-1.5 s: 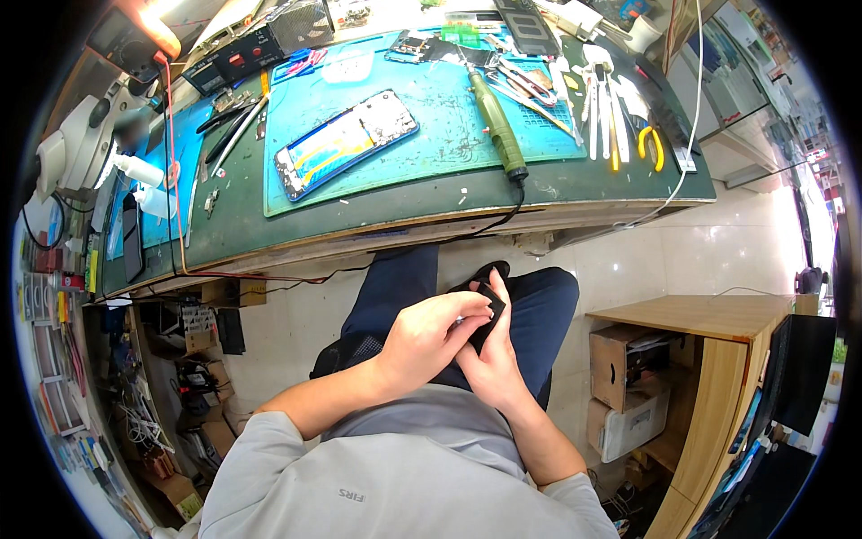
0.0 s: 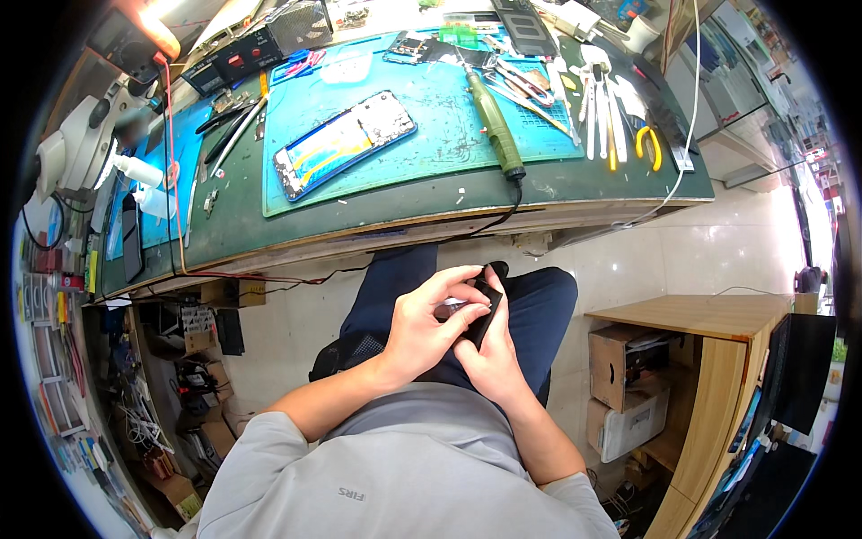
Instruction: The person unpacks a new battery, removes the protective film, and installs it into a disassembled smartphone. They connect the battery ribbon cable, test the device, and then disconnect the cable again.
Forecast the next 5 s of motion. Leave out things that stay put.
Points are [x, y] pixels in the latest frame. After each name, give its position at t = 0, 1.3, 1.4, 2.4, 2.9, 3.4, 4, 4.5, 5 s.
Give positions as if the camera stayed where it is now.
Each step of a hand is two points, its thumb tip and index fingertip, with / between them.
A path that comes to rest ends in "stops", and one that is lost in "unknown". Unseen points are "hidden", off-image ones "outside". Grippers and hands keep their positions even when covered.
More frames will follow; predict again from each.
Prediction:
black phone battery: [485, 313] [512, 316] [512, 316] [485, 285] [493, 279] [494, 281] [485, 279] [488, 277] [506, 272]
clear protective film: [451, 310] [467, 311] [467, 311] [458, 309] [462, 308] [460, 299] [464, 301] [460, 297] [473, 283]
left hand: [480, 311]/[477, 267] [480, 300]/[490, 277] [488, 309]/[493, 284] [487, 301]/[485, 293] [492, 305]/[491, 287] [485, 293]/[484, 282] [481, 292]/[481, 288] [491, 296]/[483, 293] [470, 274]/[484, 281]
right hand: [461, 333]/[492, 272] [504, 316]/[511, 291] [503, 318]/[509, 294] [489, 310]/[501, 296] [496, 304]/[504, 275] [494, 305]/[498, 275] [494, 302]/[501, 275] [490, 305]/[501, 276] [521, 301]/[515, 277]

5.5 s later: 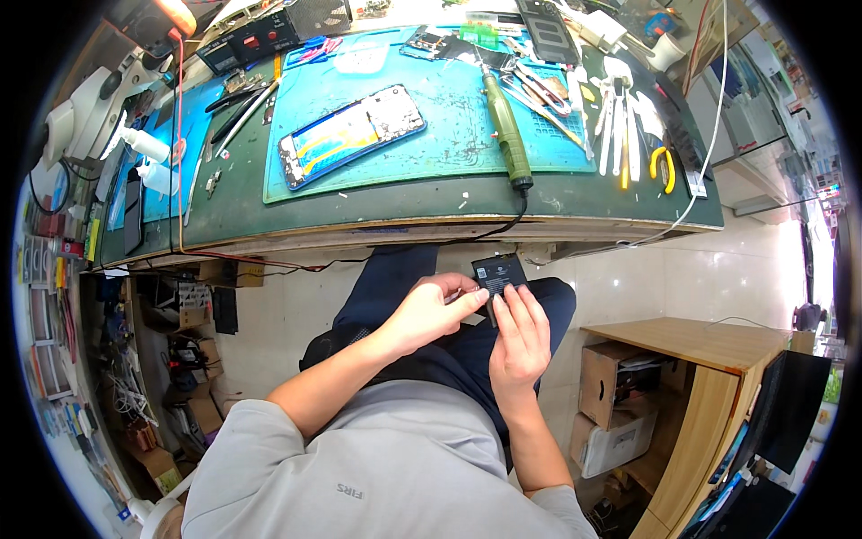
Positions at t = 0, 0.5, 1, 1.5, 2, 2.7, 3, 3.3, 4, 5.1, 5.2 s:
black phone battery: [502, 286] [489, 295] [518, 288] [501, 303] [513, 303] [587, 338] [599, 327] [600, 328] [579, 352] [592, 333] [588, 327]
clear protective film: [463, 299] [463, 303] [475, 322] [475, 313] [488, 323] hidden hidden hidden hidden hidden hidden
left hand: [488, 293]/[478, 303] [484, 299]/[480, 303] [486, 324]/[492, 321] [492, 314]/[497, 303] [483, 326]/[481, 321] [499, 223]/[500, 234] [489, 235]/[489, 244] [499, 222]/[497, 230] [522, 235]/[519, 240] [540, 283]/[542, 274] [529, 297]/[538, 287]
right hand: [505, 316]/[499, 296] [498, 314]/[504, 296] [536, 301]/[537, 281] [506, 317]/[509, 293] [533, 311]/[533, 292] [598, 331]/[603, 323] [610, 327]/[615, 319] [613, 330]/[617, 325] [589, 352]/[595, 348] [596, 338]/[592, 320] [596, 330]/[582, 312]

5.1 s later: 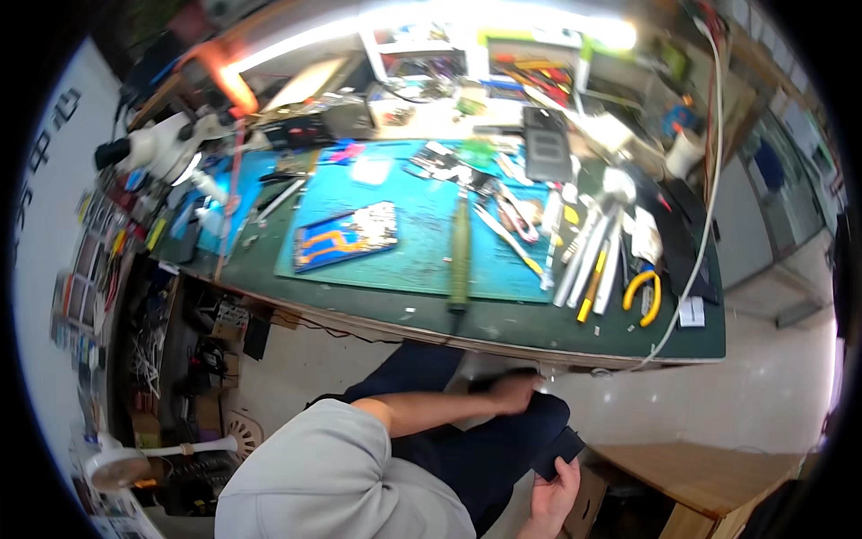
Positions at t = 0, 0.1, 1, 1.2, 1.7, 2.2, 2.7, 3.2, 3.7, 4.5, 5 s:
black phone battery: [559, 453] [548, 447] [410, 378] [412, 381] [359, 329] [353, 314] [356, 311] [355, 308] [354, 310] [365, 325] [361, 338]
opened blue smartphone: [346, 236] [346, 236] [349, 242] [342, 255] [347, 270] [352, 290] [355, 289] [356, 287] [355, 288] [371, 309] [369, 322]
left hand: [534, 394]/[539, 386] [515, 406]/[527, 398] [336, 274]/[342, 219] [324, 238]/[339, 245] [326, 310]/[351, 262] [329, 312]/[357, 273] [333, 310]/[361, 276] [333, 313]/[362, 280] [333, 311]/[360, 280] [341, 311]/[372, 290] [348, 336]/[373, 305]
right hand: [561, 458]/[564, 439] [556, 451]/[546, 431] [381, 404]/[432, 333] [387, 403]/[439, 341] [351, 349]/[379, 306] [343, 335]/[366, 295] [337, 332]/[369, 298] [340, 330]/[369, 300] [329, 331]/[368, 302] [382, 353]/[400, 326] [379, 366]/[393, 354]

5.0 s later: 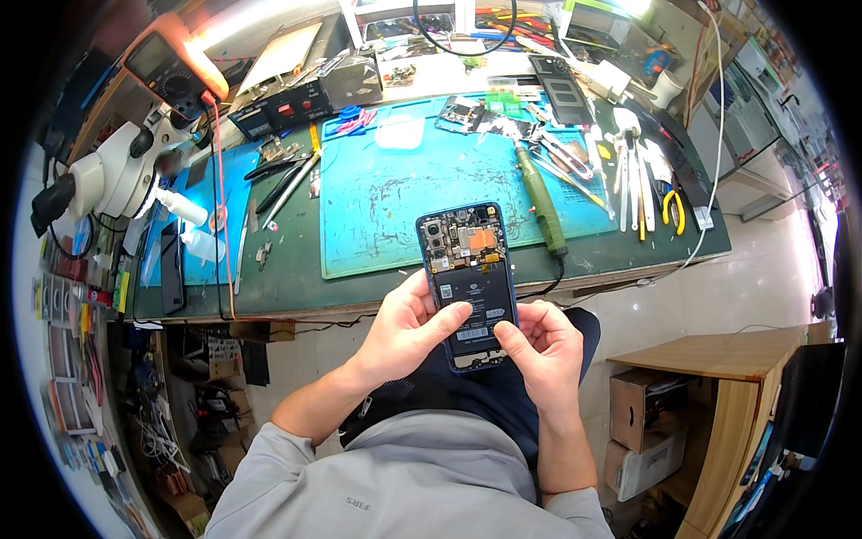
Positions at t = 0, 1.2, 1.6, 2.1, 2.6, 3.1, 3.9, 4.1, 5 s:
black phone battery: [473, 306] [422, 258] [418, 208] [419, 218] [419, 218] [441, 217] [444, 210] [440, 210] [453, 200]
opened blue smartphone: [469, 287] [408, 245] [408, 207] [413, 214] [413, 214] [425, 217] [428, 207] [426, 207] [436, 200]
green corded rotary tool: [543, 202] [543, 202] [547, 193] [319, 300] [138, 283] [138, 260] hidden hidden hidden
left hand: [463, 308]/[468, 269] [390, 256]/[401, 245] [414, 209]/[422, 195] [314, 327]/[336, 287] [145, 292]/[133, 284] [123, 297]/[105, 290] [373, 179]/[376, 158] [373, 184]/[378, 157] [416, 207]/[422, 175]
right hand: [498, 328]/[505, 312] [527, 236]/[547, 203] [536, 218]/[555, 188] [332, 342]/[306, 284] [438, 250]/[441, 180] [471, 247]/[443, 188] [433, 204]/[436, 189] [435, 202]/[433, 188] [595, 146]/[594, 134]

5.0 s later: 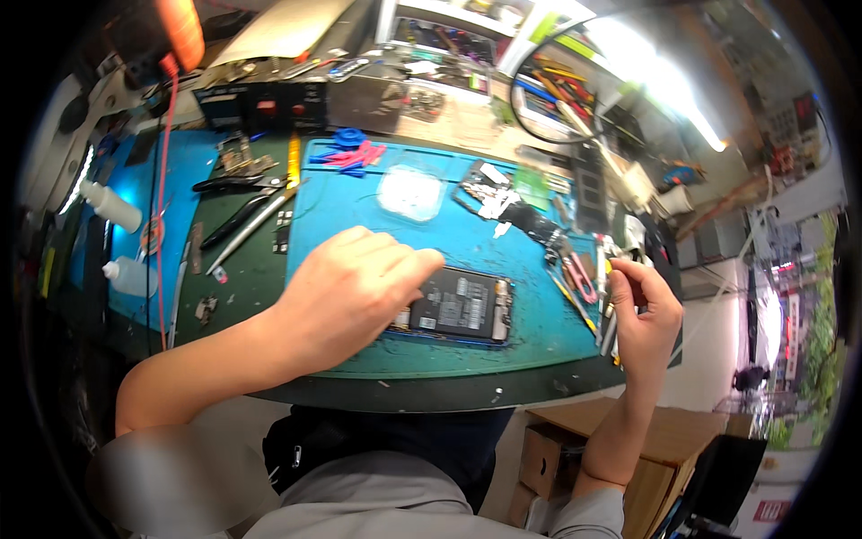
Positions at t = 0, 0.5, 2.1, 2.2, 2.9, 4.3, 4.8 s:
thin yellow and silver pry tool: [574, 305] [570, 287] [467, 350] [467, 351] [514, 321] [418, 343] [413, 337]
left hand: [411, 297]/[431, 267] [405, 283]/[455, 240] [405, 281]/[461, 226] [404, 281]/[460, 226] [416, 281]/[473, 249] [415, 272]/[484, 252] [415, 275]/[488, 246]
right hand: [615, 276]/[618, 263] [576, 296]/[579, 276] [441, 332]/[444, 310] [441, 332]/[444, 310] [482, 295]/[494, 282] [440, 304]/[428, 277] [439, 299]/[441, 284]

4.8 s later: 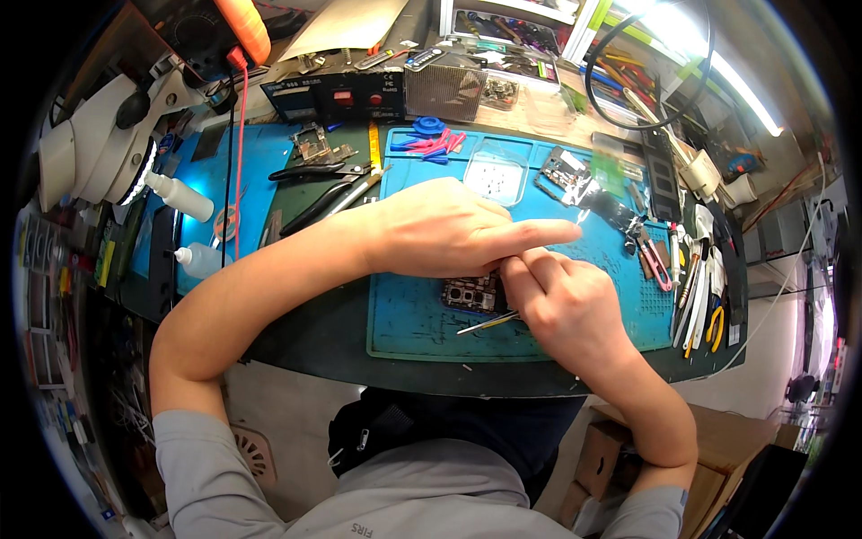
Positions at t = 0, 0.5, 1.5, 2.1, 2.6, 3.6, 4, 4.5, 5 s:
thin yellow and silver pry tool: [496, 322] [506, 318] [567, 250] [540, 280] [541, 300] [538, 299] [543, 328] [531, 315] [512, 285]
left hand: [498, 260]/[571, 231] [498, 259]/[572, 223] [499, 240]/[559, 173] [494, 253]/[545, 193] [478, 282]/[500, 240] [477, 335]/[509, 265] [474, 299]/[484, 255] [471, 289]/[486, 251] [469, 278]/[483, 248]
right hand: [522, 285]/[524, 269] [523, 284]/[526, 273] [526, 254]/[535, 241] [517, 257]/[523, 252] [521, 267]/[515, 248] [530, 264]/[518, 242] [526, 288]/[515, 257] [517, 280]/[515, 248] [518, 260]/[522, 251]

